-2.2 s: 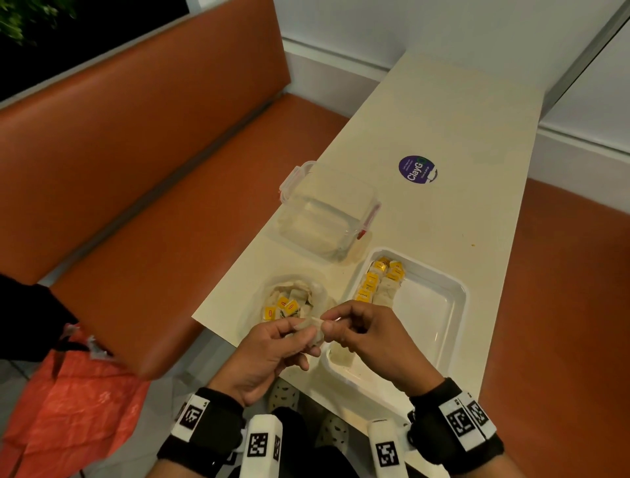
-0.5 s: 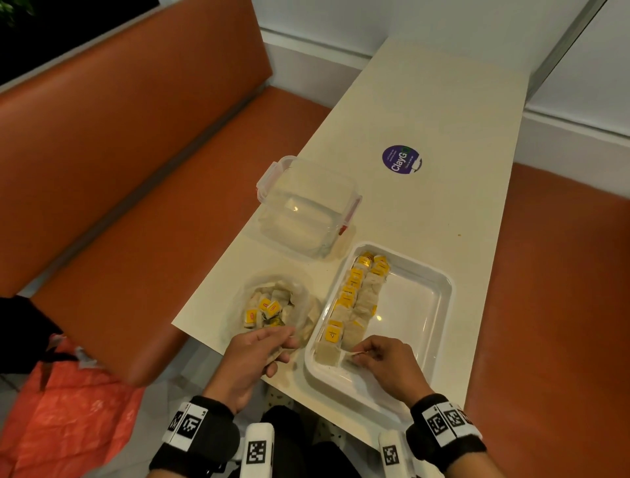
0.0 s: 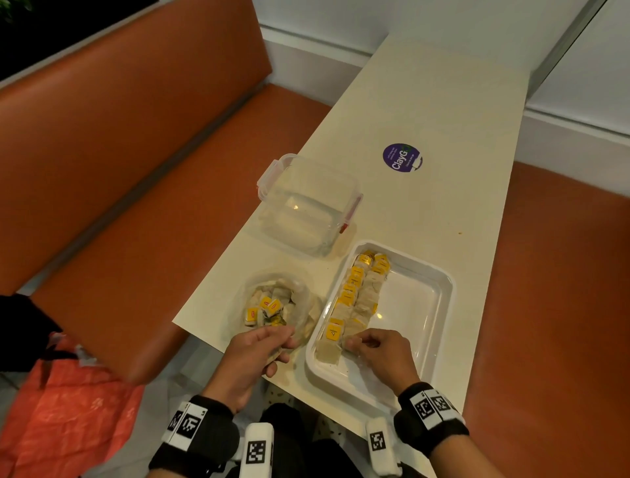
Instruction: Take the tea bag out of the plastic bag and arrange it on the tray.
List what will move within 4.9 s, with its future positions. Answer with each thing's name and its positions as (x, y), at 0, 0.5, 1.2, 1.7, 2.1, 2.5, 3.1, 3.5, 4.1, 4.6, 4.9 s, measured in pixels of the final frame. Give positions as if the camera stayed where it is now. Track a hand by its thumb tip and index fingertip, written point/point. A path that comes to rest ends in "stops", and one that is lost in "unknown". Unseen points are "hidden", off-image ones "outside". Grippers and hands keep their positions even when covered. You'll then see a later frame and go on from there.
tea bag with yellow tag: (348, 343) (351, 343) hidden hidden hidden hidden hidden (355, 328) (355, 328) (355, 328) hidden
tea bag with yellow tag: hidden hidden (311, 340) (313, 310) (305, 309) (303, 315) (353, 331) (351, 347) stops
left hand: (287, 331)/(291, 334) (288, 332)/(291, 336) (289, 301)/(326, 313) (305, 321)/(311, 312) (296, 306)/(299, 306) (293, 307)/(299, 299) (267, 321)/(273, 295) (281, 328)/(278, 296) (277, 319)/(278, 298) (274, 303)/(274, 297) (262, 301)/(267, 304)
right hand: (347, 340)/(350, 343) (352, 337)/(366, 343) (304, 362)/(304, 330) (317, 318)/(319, 310) (306, 329)/(308, 302) (304, 329)/(298, 309) (353, 336)/(356, 330) (354, 352)/(358, 347) (353, 351)/(360, 348) (352, 337)/(367, 332) (328, 316)/(338, 314)

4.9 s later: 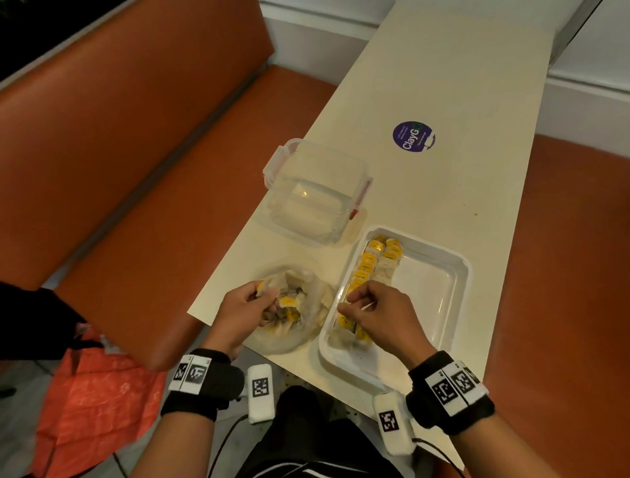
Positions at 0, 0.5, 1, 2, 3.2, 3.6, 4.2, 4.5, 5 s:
tea bag with green tag: hidden (293, 305) (338, 311) (370, 312) (388, 323) (362, 349) (359, 347) (356, 347) (372, 325)
left hand: (273, 291)/(279, 293) (281, 304)/(289, 316) (294, 301)/(301, 298) (371, 313)/(371, 311) (363, 338)/(363, 353) (389, 362)/(386, 376) (382, 366)/(377, 370) (379, 367)/(377, 367) (368, 318)/(363, 315)
right hand: (340, 305)/(350, 302) (287, 322)/(289, 288) (342, 300)/(340, 298) (376, 324)/(374, 305) (391, 315)/(391, 315) (371, 343)/(369, 340) (365, 343)/(370, 345) (361, 341)/(366, 345) (379, 313)/(376, 319)

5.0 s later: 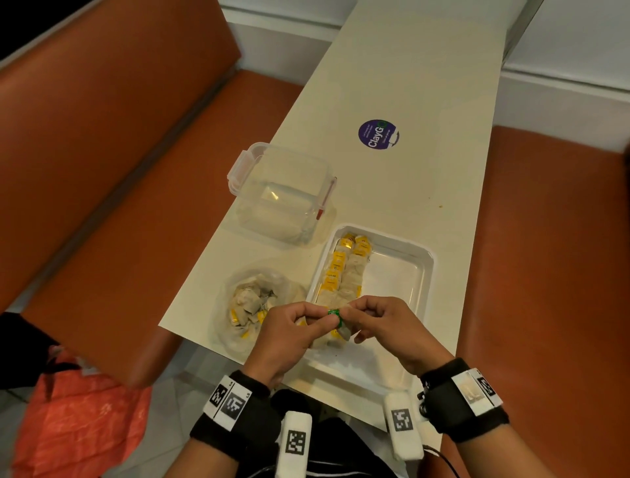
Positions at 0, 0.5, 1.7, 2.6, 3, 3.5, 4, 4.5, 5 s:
tea bag with green tag: (339, 322) (342, 337) (335, 341) hidden hidden hidden hidden hidden hidden
tea bag with yellow tag: hidden hidden hidden (292, 327) (303, 328) (303, 326) (317, 330) (318, 329) (320, 339)
left hand: (334, 316)/(330, 313) (332, 329)/(339, 325) (298, 315)/(299, 308) (277, 292)/(311, 309) (296, 326)/(303, 321) (290, 316)/(304, 311) (328, 350)/(316, 325) (319, 323)/(314, 329) (309, 320)/(309, 311)
right hand: (344, 310)/(343, 316) (343, 322)/(341, 323) (339, 347)/(340, 341) (298, 336)/(298, 327) (312, 327)/(314, 326) (317, 324)/(314, 318) (330, 323)/(332, 304) (323, 316)/(326, 312) (322, 339)/(328, 334)

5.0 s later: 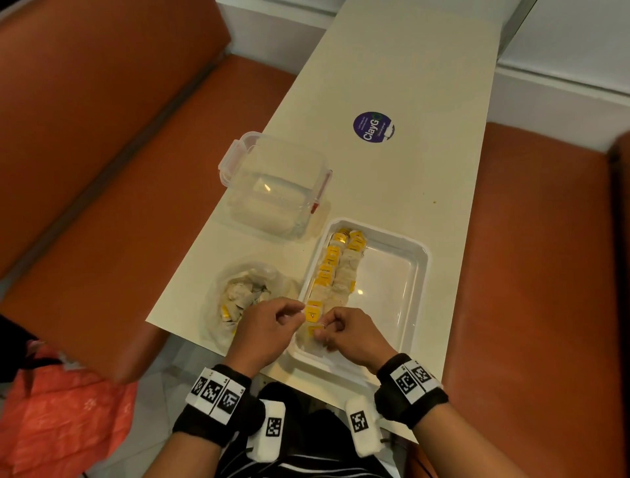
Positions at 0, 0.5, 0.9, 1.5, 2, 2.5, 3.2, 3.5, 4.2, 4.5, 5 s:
left hand: (303, 316)/(304, 307) (289, 317)/(291, 309) (286, 315)/(286, 308) (254, 319)/(246, 291) (256, 318)/(248, 294) (255, 324)/(256, 301) (263, 317)/(258, 294) (266, 314)/(257, 293) stops
right hand: (316, 335)/(322, 330) (318, 343)/(317, 334) (321, 349)/(319, 330) (310, 330)/(312, 306) (270, 317)/(258, 307) (320, 342)/(315, 324) (314, 332)/(310, 319) (304, 345)/(304, 329) (320, 332)/(314, 321) (323, 332)/(316, 326) (328, 343)/(324, 322)

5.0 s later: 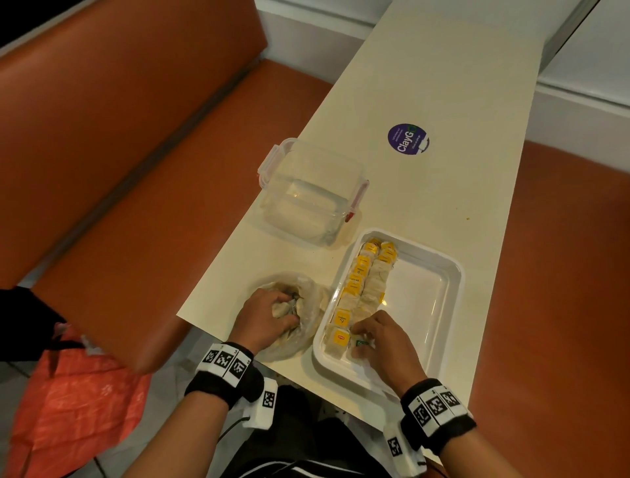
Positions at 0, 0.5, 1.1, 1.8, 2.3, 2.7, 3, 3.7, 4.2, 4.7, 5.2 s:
handful of tea bags: hidden hidden (278, 305) (262, 317) (269, 315) (283, 329) (302, 326) (318, 323) (312, 326) (314, 328) (320, 319)
tea bag with yellow TEA tag: hidden hidden hidden (253, 286) (280, 307) (325, 290) (338, 288) (406, 275) (406, 262) (410, 256) hidden
tea bag with yellow tag: hidden hidden hidden hidden hidden (281, 318) hidden hidden hidden hidden (334, 301)
left hand: (296, 317)/(290, 299) (298, 326)/(293, 295) (275, 314)/(278, 297) (240, 304)/(259, 274) (265, 272)/(294, 279) (279, 284)/(294, 291) (320, 298)/(325, 290) (336, 297)/(340, 303) (324, 300)/(327, 304) (327, 303)/(329, 309) (312, 260)/(345, 282)
right hand: (354, 352)/(351, 332) (345, 314)/(344, 301) (292, 325)/(291, 284) (275, 334)/(277, 300) (287, 320)/(290, 296) (328, 301)/(326, 300) (341, 299)/(339, 296) (405, 276)/(407, 276) (407, 262)/(410, 265) (404, 258)/(410, 259) (381, 263)/(387, 254)

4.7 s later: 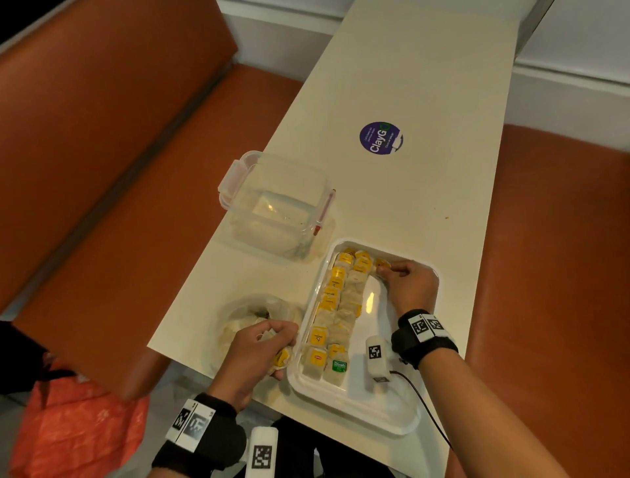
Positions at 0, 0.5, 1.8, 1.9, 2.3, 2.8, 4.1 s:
handful of tea bags: (282, 356) (282, 349) (319, 373) (324, 370) (335, 361) (295, 368) (307, 349)
tea bag with yellow tag: hidden (289, 334) (359, 349) (362, 342) (362, 333) (378, 284) (378, 283)
left hand: (294, 328)/(298, 333) (270, 287)/(310, 305) (343, 342)/(347, 325) (349, 341)/(352, 338) (358, 329)/(357, 331) (308, 334)/(312, 333) (278, 292)/(327, 307)
right hand: (380, 268)/(385, 269) (345, 282)/(352, 272) (357, 333)/(343, 297) (356, 331)/(347, 296) (361, 335)/(360, 316) (380, 281)/(383, 276) (308, 349)/(303, 315)

